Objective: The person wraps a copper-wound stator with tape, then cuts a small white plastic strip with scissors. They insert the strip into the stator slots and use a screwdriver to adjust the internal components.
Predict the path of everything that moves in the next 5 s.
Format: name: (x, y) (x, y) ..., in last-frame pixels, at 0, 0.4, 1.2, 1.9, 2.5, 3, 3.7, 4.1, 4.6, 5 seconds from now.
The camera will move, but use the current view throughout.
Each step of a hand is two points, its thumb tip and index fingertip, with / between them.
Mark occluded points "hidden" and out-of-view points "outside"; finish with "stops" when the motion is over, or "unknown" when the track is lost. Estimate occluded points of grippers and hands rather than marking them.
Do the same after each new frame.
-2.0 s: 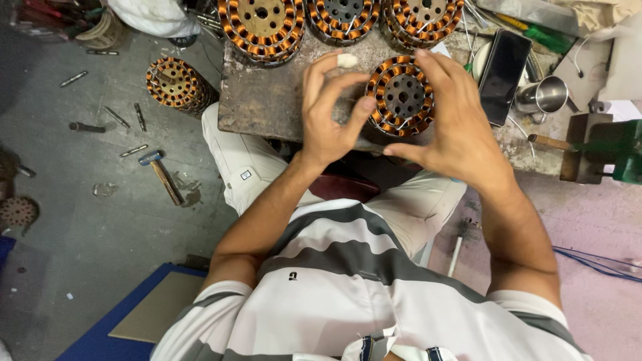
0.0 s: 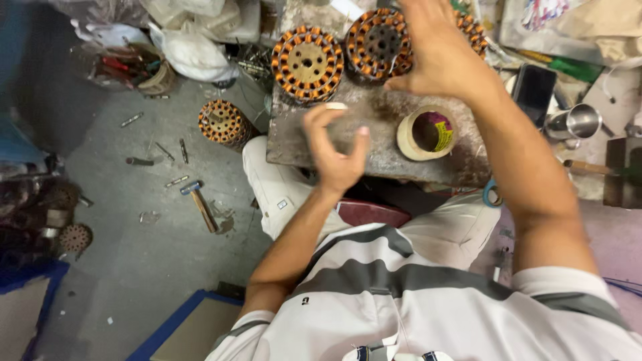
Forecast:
copper-wound stator with dark grey core: (381, 44) (360, 64) stops
copper-wound stator with brass core: (307, 62) (299, 66) (406, 122) (382, 116) (389, 110) (393, 113) (394, 113) (401, 119) (394, 120) (395, 116)
left hand: (361, 129)/(340, 111) (319, 104)/(281, 11) (413, 136)/(340, 62) (381, 140)/(372, 130) (393, 135)/(387, 123) (392, 141)/(396, 110) (374, 112)/(374, 101) (396, 109)/(397, 94) (410, 125)/(404, 115) (392, 118)/(383, 116)
right hand: (386, 85)/outside (423, 164)/(468, 118) (361, 159)/(415, 102) (385, 160)/(391, 85) (388, 136)/(397, 130) (420, 153)/(433, 147) (456, 193)/(457, 190) (400, 129)/(407, 110) (414, 115)/(418, 102) (408, 121)/(412, 114)

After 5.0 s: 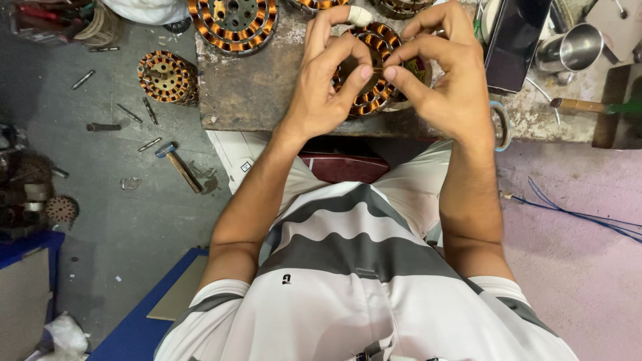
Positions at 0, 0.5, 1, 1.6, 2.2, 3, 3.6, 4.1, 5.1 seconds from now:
copper-wound stator with brass core: (369, 69) (370, 62) (375, 63) (379, 64) (379, 64) (350, 60) (353, 55) (352, 54) (377, 62)
left hand: (373, 69)/(362, 67) (363, 67)/(356, 65) (377, 67)/(365, 62) (392, 73)/(382, 57) (386, 72)/(382, 56) (340, 77)/(333, 60) (352, 83)/(366, 35) (338, 51)/(364, 28) (376, 93)/(384, 73)
right hand: (391, 72)/(396, 62) (425, 67)/(435, 59) (397, 78)/(403, 62) (398, 76)/(409, 66) (401, 77)/(409, 56) (371, 73)/(372, 64) (398, 60)/(406, 59) (413, 79)/(440, 51) (382, 122)/(418, 58)

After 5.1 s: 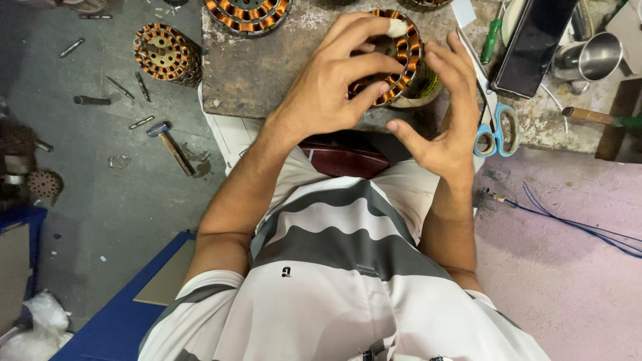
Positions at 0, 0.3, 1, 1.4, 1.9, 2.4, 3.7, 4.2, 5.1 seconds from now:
copper-wound stator with brass core: (386, 57) (389, 60) (378, 65) (376, 64) (380, 61) (385, 62) (363, 51) (372, 51) (388, 56)
roll of masking tape: (417, 78) (417, 78) (417, 78) (417, 78) (417, 78) (417, 78) (417, 78) (417, 78) (445, 74)
left hand: (382, 90)/(393, 70) (391, 84)/(386, 73) (387, 91)/(383, 80) (392, 80)/(384, 73) (371, 75)/(368, 73) (373, 76)/(372, 70) (336, 60)/(332, 47) (321, 74)/outside (366, 116)/(382, 12)
right hand: (385, 121)/(430, 57) (397, 119)/(436, 73) (406, 76)/(399, 75) (400, 77)/(412, 72) (482, 88)/(491, 89) (427, 90)/(427, 67) (377, 67)/(375, 59) (383, 72)/(392, 67) (470, 83)/(492, 69)

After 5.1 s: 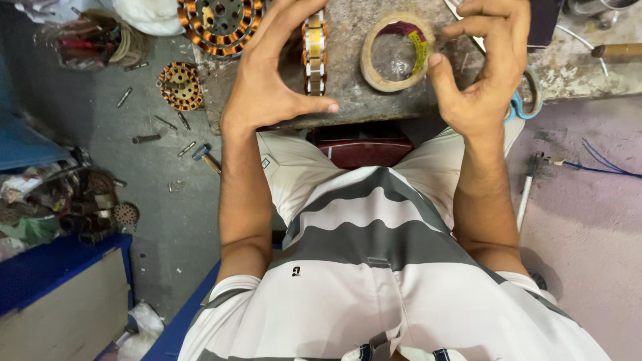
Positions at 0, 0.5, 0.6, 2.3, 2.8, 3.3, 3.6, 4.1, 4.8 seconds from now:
copper-wound stator with brass core: (315, 52) (379, 55) (381, 54) (367, 89) stops
small white plastic strip: hidden hidden hidden hidden hidden hidden (440, 165) (407, 148) (393, 162)
left hand: (335, 110)/(316, 7) (385, 116)/(377, 14) (386, 117)/(379, 14) (390, 167)/(338, 71) (334, 178)/(291, 141) (400, 213)/(396, 188) (423, 185)/(422, 153) (395, 152)/(394, 143) (387, 169)/(386, 160)
right hand: (433, 53)/(452, 32) (422, 62)/(449, 26) (433, 60)/(459, 23) unknown

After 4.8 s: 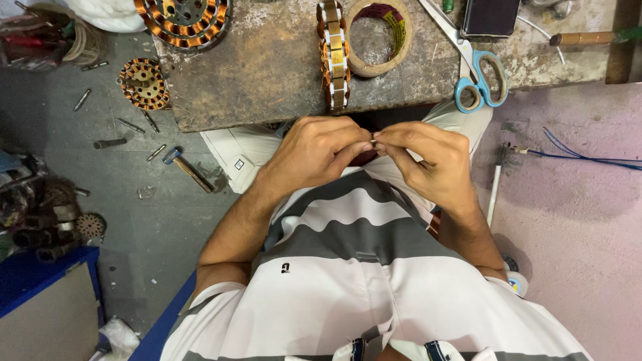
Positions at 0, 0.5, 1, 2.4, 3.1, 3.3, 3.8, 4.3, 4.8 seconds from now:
blue-handled scissors: (467, 54) (467, 54) (467, 54) (404, 149) (400, 148) (401, 148) (468, 66) (434, 26) (434, 26)
small white plastic strip: (373, 141) (374, 141) (373, 140) (392, 105) (389, 106) (387, 106) (389, 102) (399, 100) (427, 58)
left hand: (368, 148)/(366, 139) (367, 142)/(373, 136) (373, 145)/(371, 137) (378, 107)/(376, 106) (377, 106)/(372, 104) (375, 104)/(369, 105) (375, 106)/(375, 99) (384, 109)/(384, 96) (390, 110)/(389, 80)
right hand: (382, 142)/(381, 135) (380, 141)/(385, 132) (380, 141)/(380, 131) (386, 204)/(391, 165) (385, 198)/(388, 169) (387, 196)/(391, 173) (465, 97)/(492, 80) (417, 103)/(425, 74) (440, 63)/(439, 57)

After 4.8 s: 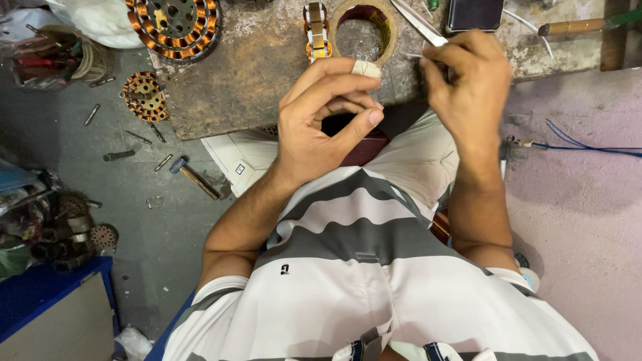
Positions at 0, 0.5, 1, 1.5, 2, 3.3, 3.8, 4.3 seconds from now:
blue-handled scissors: (429, 33) (429, 33) (429, 33) (429, 33) (429, 33) (383, 138) (375, 145) (373, 145)
small white plastic strip: (413, 55) (413, 46) (416, 45) (413, 42) (404, 115) (346, 99) (340, 102) (339, 103)
short white plastic strip piece: hidden hidden (420, 54) (405, 64) stops
left hand: (375, 110)/(372, 80) (378, 106)/(386, 85) (384, 106)/(392, 78) (385, 106)/(395, 76) (401, 120)/(401, 101) (354, 96)/(356, 86) (349, 99)/(350, 95) (345, 101)/(348, 97)
right hand: (427, 60)/(425, 54) (429, 53)/(429, 40) (433, 50)/(434, 43) (433, 39)/(433, 35) (410, 115)/(418, 108) (374, 178)/(388, 139) (366, 181)/(375, 148) (368, 179)/(374, 153)

